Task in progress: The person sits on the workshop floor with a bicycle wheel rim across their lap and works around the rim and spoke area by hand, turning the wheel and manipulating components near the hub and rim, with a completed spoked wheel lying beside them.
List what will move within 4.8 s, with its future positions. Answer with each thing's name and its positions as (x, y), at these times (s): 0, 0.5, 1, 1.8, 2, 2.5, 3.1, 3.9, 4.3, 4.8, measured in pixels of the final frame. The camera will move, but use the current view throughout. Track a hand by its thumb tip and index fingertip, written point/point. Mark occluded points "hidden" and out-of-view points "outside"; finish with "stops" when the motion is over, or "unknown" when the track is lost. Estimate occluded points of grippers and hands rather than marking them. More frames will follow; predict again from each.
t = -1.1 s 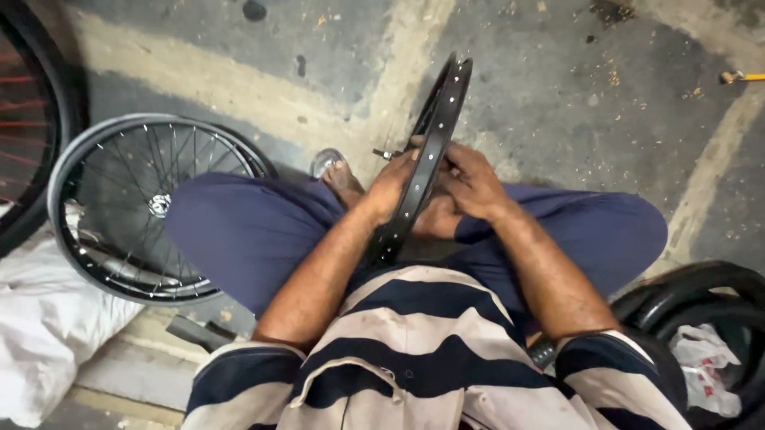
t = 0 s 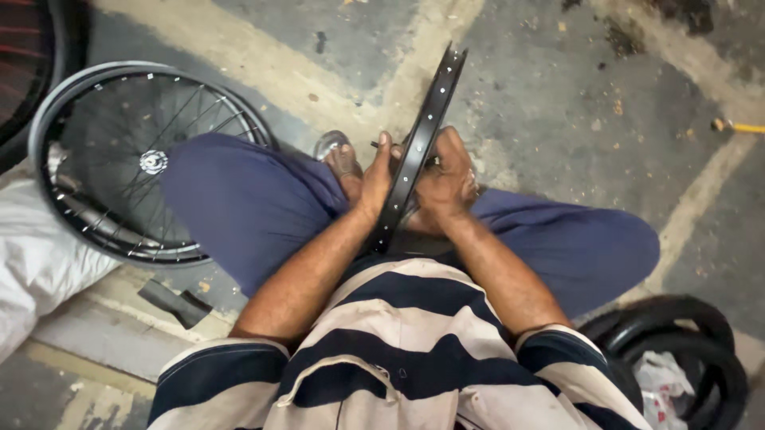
small black spoked bicycle wheel: (418, 150) (399, 153) (396, 148) (401, 148) (403, 147) (398, 146) (408, 145) stops
left hand: (386, 138)/(411, 164) (389, 156)/(409, 157) (392, 140)/(416, 134) (399, 140)/(428, 154) (379, 138)/(425, 139) (364, 137)/(427, 146) (395, 158)/(415, 153) (400, 148)/(416, 139) (403, 149)/(427, 155) (381, 134)/(411, 137)
right hand: (403, 152)/(421, 147) (400, 157)/(415, 153) (395, 160)/(389, 139) (414, 172)/(401, 143) (413, 172)/(398, 141) (420, 175)/(397, 151) (394, 159)/(409, 136) (393, 151)/(417, 139) (425, 169)/(419, 151) (412, 166)/(411, 147)

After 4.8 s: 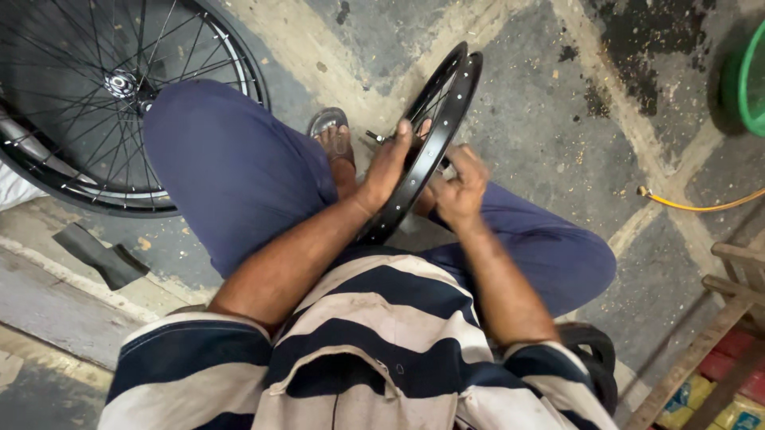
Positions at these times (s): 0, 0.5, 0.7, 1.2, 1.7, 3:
small black spoked bicycle wheel: (424, 143) (416, 135) (416, 136) (418, 134) (422, 131) (420, 127)
small metal spoke wrench: (448, 172) (446, 136) hidden hidden hidden hidden
left hand: (405, 127)/(425, 138) (423, 177)/(411, 102) (420, 183)/(407, 113) (415, 193)/(408, 118) (418, 190)/(412, 115) (417, 184)/(413, 109)
right hand: (429, 166)/(434, 147) (439, 154)/(455, 135) (434, 146)/(444, 127) (433, 139)/(431, 109) (438, 146)/(441, 134) (429, 134)/(426, 110)

